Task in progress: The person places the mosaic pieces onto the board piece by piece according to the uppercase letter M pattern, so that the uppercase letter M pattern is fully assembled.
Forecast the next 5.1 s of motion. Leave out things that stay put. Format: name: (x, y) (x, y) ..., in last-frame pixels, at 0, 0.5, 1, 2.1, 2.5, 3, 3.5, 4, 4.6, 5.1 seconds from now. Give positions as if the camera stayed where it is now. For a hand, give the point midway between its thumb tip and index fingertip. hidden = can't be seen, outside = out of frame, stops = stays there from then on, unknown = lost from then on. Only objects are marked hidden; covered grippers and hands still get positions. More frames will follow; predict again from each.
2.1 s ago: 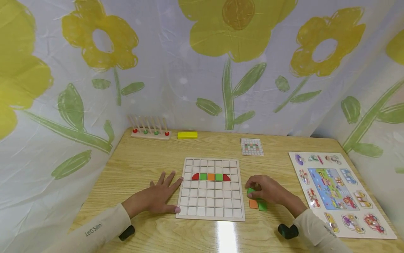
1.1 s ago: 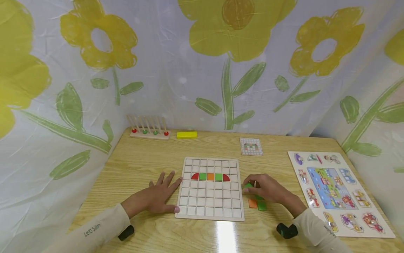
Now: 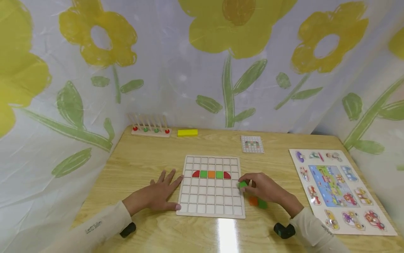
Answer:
green square mosaic tile: (242, 185) (240, 185) (237, 184) (226, 182) (219, 183) (212, 182) (208, 181) (203, 181) (198, 182) (196, 182)
right hand: (235, 186) (233, 184) (230, 184) (219, 182) (214, 182) (207, 181) (203, 180) (198, 180) (194, 181) (191, 181)

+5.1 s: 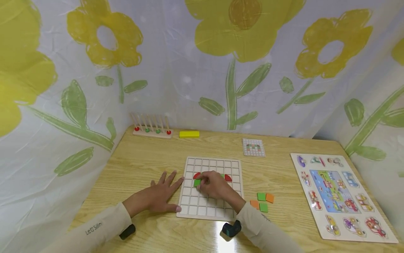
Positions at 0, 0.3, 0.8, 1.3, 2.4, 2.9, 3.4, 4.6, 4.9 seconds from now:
right hand: (192, 183) (191, 183) (192, 183) (192, 183) (217, 177) (235, 182) (251, 187) (261, 195) (261, 195)

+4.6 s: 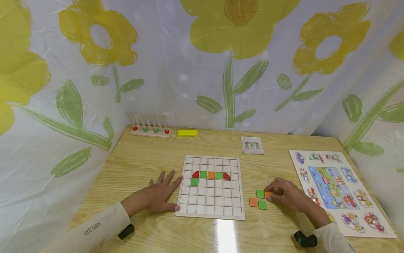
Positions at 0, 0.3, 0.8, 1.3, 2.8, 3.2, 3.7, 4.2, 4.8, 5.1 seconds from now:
orange square mosaic tile: (268, 195) (269, 194) (269, 192) (270, 189) (246, 189) (240, 189) (230, 191) (218, 193) (206, 192) (202, 191)
right hand: (259, 193) (259, 193) (260, 191) (260, 188) (239, 188) (233, 188) (223, 190) (212, 192) (201, 192) (198, 190)

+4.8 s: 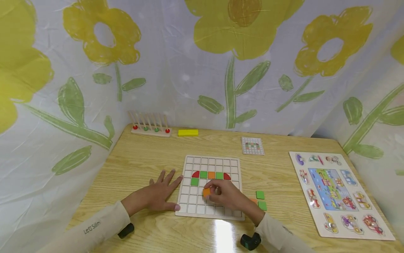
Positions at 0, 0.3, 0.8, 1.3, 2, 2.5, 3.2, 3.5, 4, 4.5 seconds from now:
orange square mosaic tile: (206, 192) (203, 191) (198, 191) (195, 189) stops
right hand: (201, 192) (198, 190) (194, 190) (191, 189) (189, 190) (189, 190) (191, 190) (191, 189) (199, 182) (219, 180)

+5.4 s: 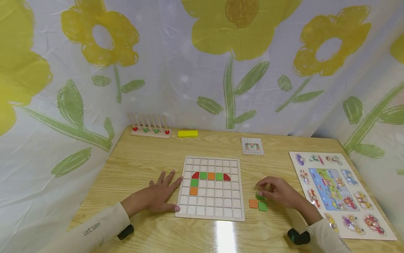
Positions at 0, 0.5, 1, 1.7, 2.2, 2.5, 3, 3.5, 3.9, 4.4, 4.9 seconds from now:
green square mosaic tile: (259, 196) (260, 196) (260, 194) (259, 195) (259, 195) (259, 194) (257, 191) (252, 190) (248, 190) (244, 189) (238, 190)
right hand: (251, 188) (251, 194) (251, 193) (250, 193) (250, 194) (249, 193) (246, 190) (242, 190) (239, 190) (236, 189) (231, 190)

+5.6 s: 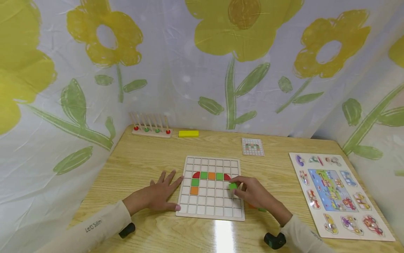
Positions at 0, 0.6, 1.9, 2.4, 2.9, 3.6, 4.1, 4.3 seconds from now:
green square mosaic tile: (233, 186) (226, 185) (215, 183) (213, 183) stops
right hand: (225, 186) (219, 185) (210, 183) (207, 181) stops

